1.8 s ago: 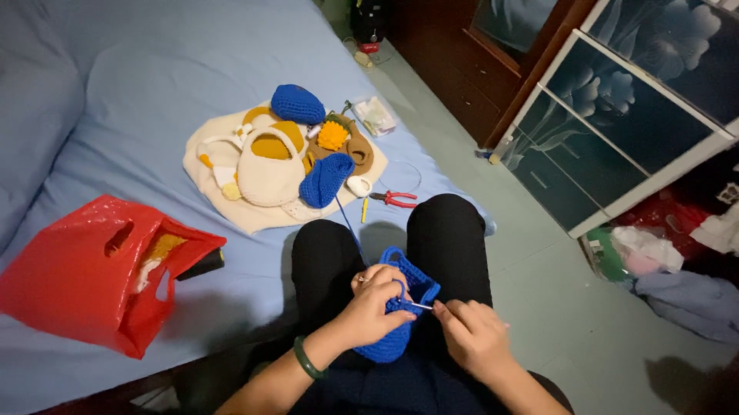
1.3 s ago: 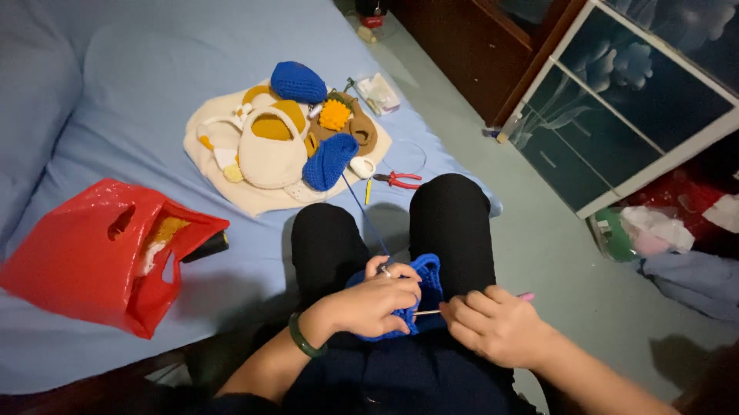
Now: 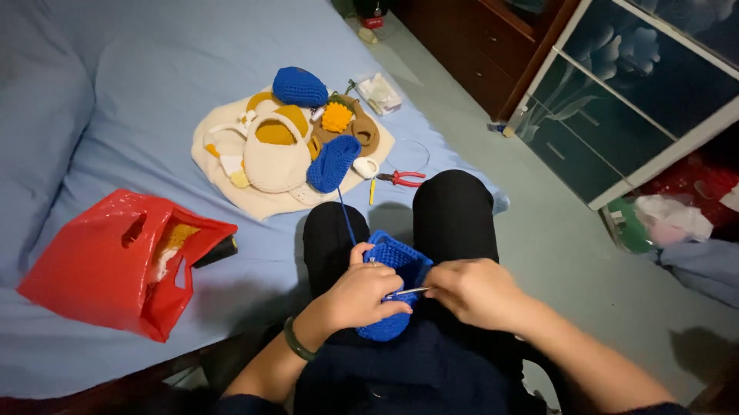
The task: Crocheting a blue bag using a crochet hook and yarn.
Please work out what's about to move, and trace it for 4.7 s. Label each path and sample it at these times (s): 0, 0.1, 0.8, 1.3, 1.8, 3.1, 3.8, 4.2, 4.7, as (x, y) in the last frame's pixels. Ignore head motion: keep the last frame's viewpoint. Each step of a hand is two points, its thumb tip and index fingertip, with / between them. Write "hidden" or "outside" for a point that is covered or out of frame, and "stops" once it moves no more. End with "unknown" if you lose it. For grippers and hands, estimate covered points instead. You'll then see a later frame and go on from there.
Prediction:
blue crocheted bag: (390, 288) (389, 287) (369, 286) (378, 299) (384, 302) (385, 299) (383, 293) (386, 293) (386, 287)
pink-handled crochet hook: (430, 288) (416, 290) (364, 229) (390, 259) (396, 250) (405, 248) (402, 249) (424, 274) (419, 284)
left hand: (413, 310)/(387, 298) (411, 308)/(393, 293) (349, 255)/(354, 265) (374, 272)/(361, 282) (375, 269)/(363, 277) (390, 272)/(372, 284) (372, 262)/(369, 270) (384, 313)/(383, 286) (388, 290)/(384, 280)
right hand: (429, 291)/(436, 291) (407, 292)/(415, 292) (419, 252)/(411, 236) (383, 267)/(395, 272) (392, 278)/(397, 275) (413, 255)/(404, 237) (416, 264)/(445, 212) (414, 283)/(403, 272) (422, 293)/(402, 272)

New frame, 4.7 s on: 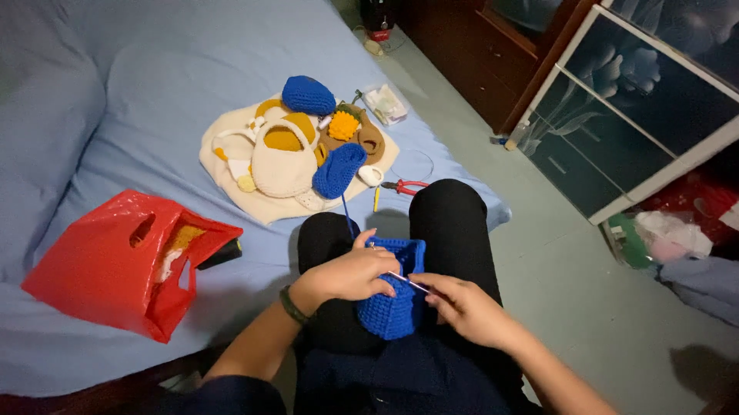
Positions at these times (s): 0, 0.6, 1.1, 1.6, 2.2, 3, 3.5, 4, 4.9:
blue crocheted bag: (391, 293) (392, 300) (395, 292) (394, 277) (397, 288) (411, 286) (410, 302) (406, 302) (395, 289)
pink-handled crochet hook: (425, 290) (429, 291) (432, 287) (423, 289) (452, 292) (466, 297) (478, 309) (456, 307) (402, 316)
left hand: (394, 296)/(390, 286) (398, 292)/(400, 285) (405, 284)/(398, 279) (407, 286)/(403, 283) (407, 294)/(411, 286) (433, 306)/(425, 295) (407, 335)/(407, 322) (422, 313)/(408, 310) (372, 302)/(386, 305)
right hand: (429, 300)/(409, 278) (447, 301)/(415, 286) (446, 307)/(419, 281) (424, 298)/(422, 284) (448, 293)/(455, 302) (461, 299)/(454, 300) (467, 324)/(453, 307) (449, 310)/(449, 317) (414, 336)/(399, 312)

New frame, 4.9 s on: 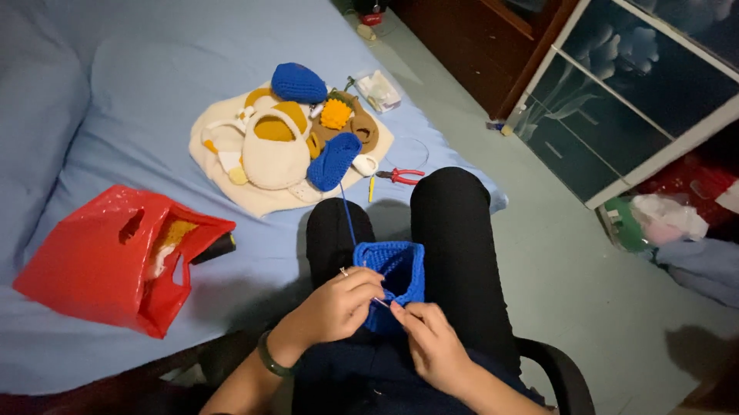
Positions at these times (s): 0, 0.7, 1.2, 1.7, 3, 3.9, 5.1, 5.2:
blue crocheted bag: (390, 282) (380, 285) (379, 281) (388, 281) (387, 232) (378, 239) (359, 201) (356, 209)
pink-handled crochet hook: (397, 311) (525, 264) stops
left hand: (367, 296)/(382, 299) (360, 258)/(344, 230) (373, 245)/(387, 216) (384, 217)/(397, 204) (331, 221)/(360, 215) (336, 236)/(353, 226) (362, 193)/(357, 190) (355, 201)/(350, 196)
right hand: (411, 329)/(394, 306) (405, 277)/(408, 277) (396, 306)/(407, 284) (396, 256)/(398, 249) (416, 202)/(413, 181) (475, 204)/(407, 209) (396, 124)/(351, 143) (405, 124)/(381, 141)

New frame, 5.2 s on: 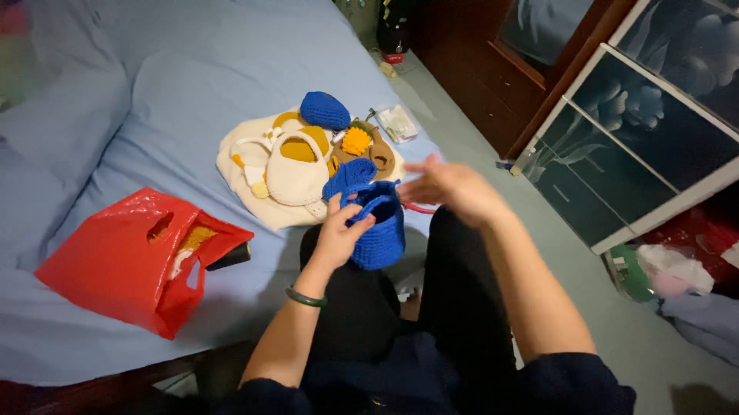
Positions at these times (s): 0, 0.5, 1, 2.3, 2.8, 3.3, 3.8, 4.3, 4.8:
blue crocheted bag: (374, 228) (375, 254) (383, 263) (397, 284) (390, 286) (390, 288) (388, 284) (382, 290) (393, 296)
left hand: (374, 221)/(369, 216) (377, 264)/(381, 250) (377, 285)/(373, 277) (394, 253)/(390, 255) (398, 252)/(394, 258) (398, 255)/(391, 269) (368, 268)/(395, 245) (373, 248)/(388, 244) (418, 280)/(413, 256)
right hand: (432, 153)/(405, 166) (393, 269)/(384, 250) (411, 235)/(403, 228) (419, 248)/(414, 254) (400, 264)/(401, 263) (408, 265)/(401, 258) (424, 339)/(413, 339) (405, 312)/(397, 282) (398, 324)/(394, 291)

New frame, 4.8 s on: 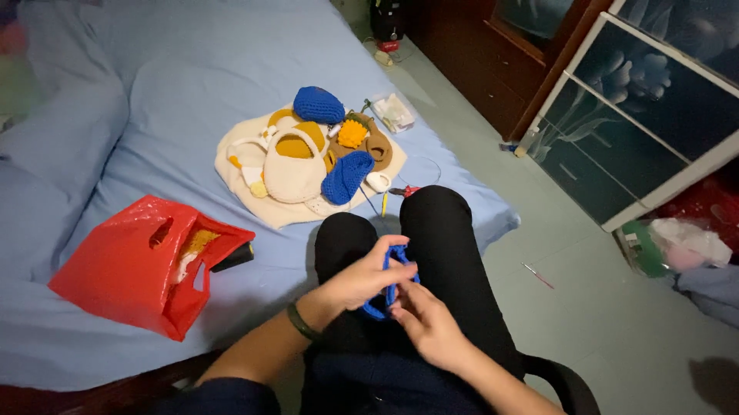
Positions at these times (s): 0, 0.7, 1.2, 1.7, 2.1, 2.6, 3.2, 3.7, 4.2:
blue crocheted bag: (390, 284) (365, 237) (348, 208) (366, 267) (371, 276) (318, 284) (345, 264) (362, 278) (340, 272)
blue yarn skein: (348, 178) (348, 178) (349, 178) (349, 178) (361, 193) (345, 211) stops
left hand: (413, 267)/(408, 243) (352, 185)/(368, 190) (338, 164)/(340, 141) (390, 238)/(400, 200) (391, 238)/(392, 235) (318, 250)/(332, 203) (342, 244)/(335, 226) (371, 276)/(372, 257) (307, 239)/(304, 221)
right hand: (396, 311)/(391, 279) (462, 290)/(452, 284) (461, 272)/(454, 264) (369, 300)/(418, 207) (387, 290)/(423, 203) (473, 306)/(470, 298) (390, 261)/(392, 235) (373, 262)/(367, 243) (422, 258)/(412, 262)

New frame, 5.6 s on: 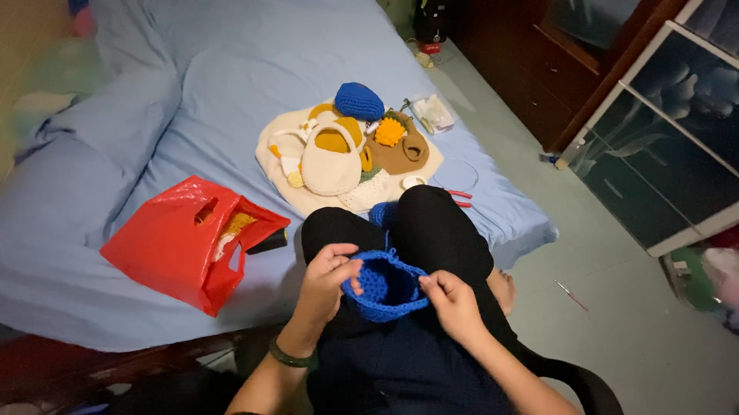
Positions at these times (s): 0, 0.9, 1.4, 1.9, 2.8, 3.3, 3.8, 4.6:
blue crocheted bag: (383, 286) (396, 270) (396, 255) (396, 255) (397, 254) (400, 261) (398, 269) (403, 272)
left hand: (360, 262)/(356, 251) (364, 268)/(362, 233) (382, 291)/(370, 237) (383, 291)/(369, 236) (382, 291)/(368, 236) (381, 298)/(372, 240) (375, 301)/(382, 244) (381, 305)/(384, 249)
right hand: (422, 279)/(426, 297) (446, 256)/(439, 265) (430, 273)/(442, 244) (433, 269)/(432, 250) (434, 267)/(432, 249) (439, 268)/(440, 255) (450, 254)/(404, 230) (439, 252)/(422, 240)

